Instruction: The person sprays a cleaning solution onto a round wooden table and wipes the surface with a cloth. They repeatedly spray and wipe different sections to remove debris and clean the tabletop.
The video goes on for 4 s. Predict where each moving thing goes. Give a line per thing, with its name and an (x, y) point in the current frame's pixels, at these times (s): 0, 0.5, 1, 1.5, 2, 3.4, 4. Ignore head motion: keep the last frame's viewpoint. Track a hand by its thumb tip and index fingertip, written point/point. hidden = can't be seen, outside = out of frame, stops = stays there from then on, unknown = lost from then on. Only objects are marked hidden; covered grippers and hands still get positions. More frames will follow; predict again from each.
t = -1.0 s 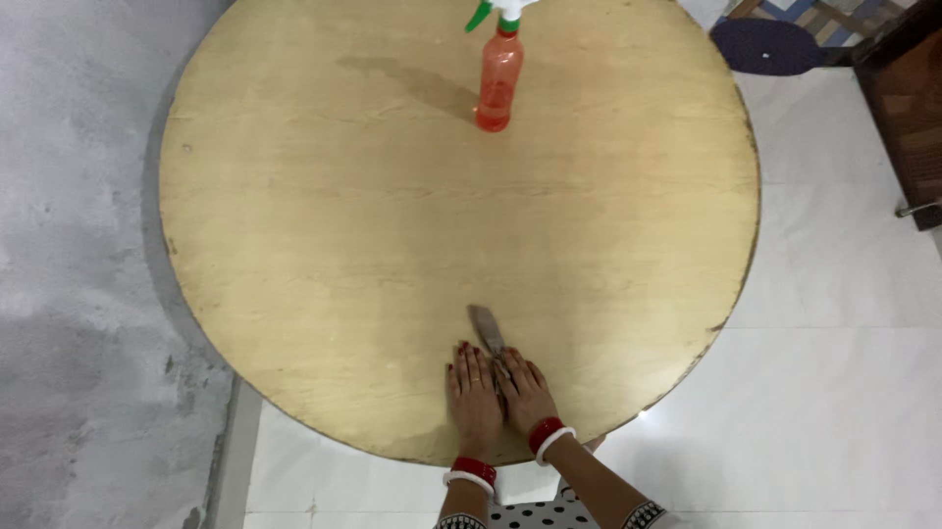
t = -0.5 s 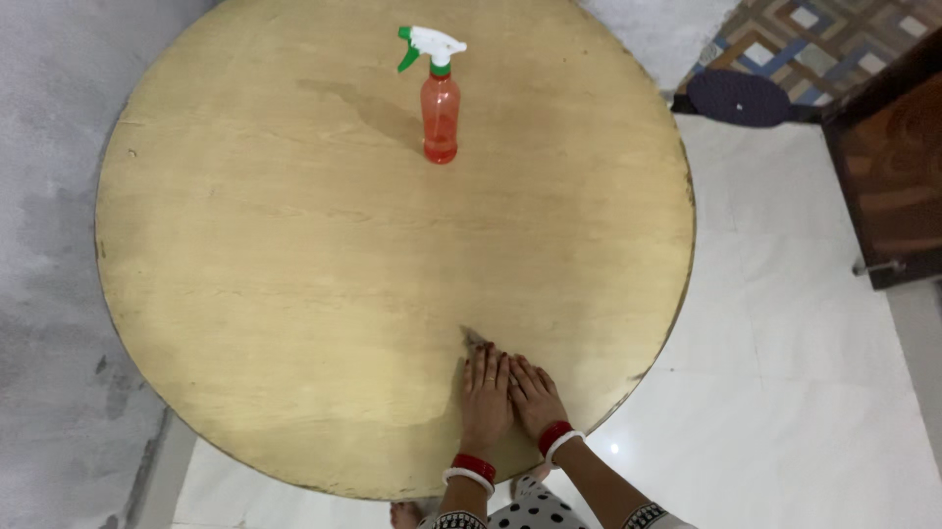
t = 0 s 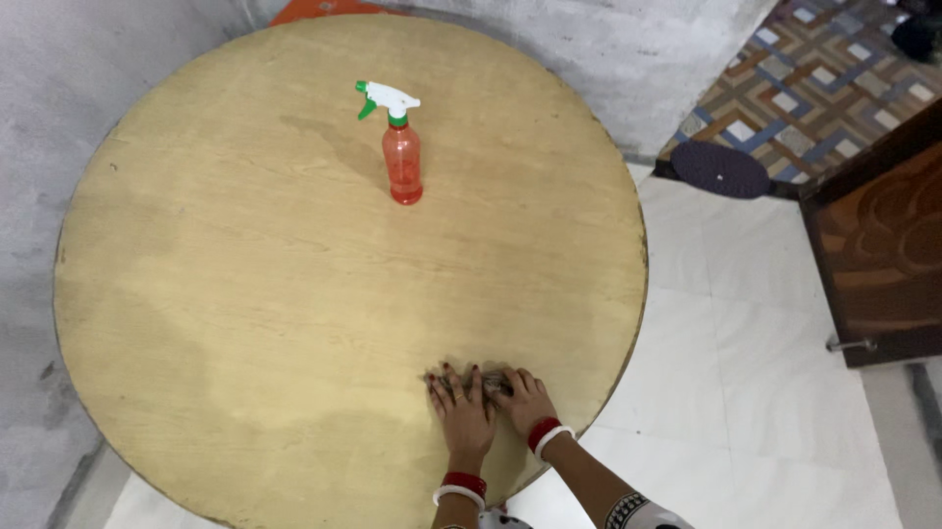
small gray cloth: (478, 385) (500, 349) (497, 340) (496, 318) (510, 276) (546, 236) (513, 340)
left hand: (492, 397)/(475, 362) (514, 357)/(491, 327) (518, 344)/(487, 322) (516, 320)/(484, 299) (525, 277)/(493, 263) (566, 254)/(543, 241) (535, 357)/(507, 342)
right hand: (504, 402)/(490, 391) (522, 362)/(507, 355) (527, 351)/(508, 342) (523, 329)/(506, 318) (533, 282)/(518, 273) (557, 229)/(549, 223) (522, 341)/(512, 321)

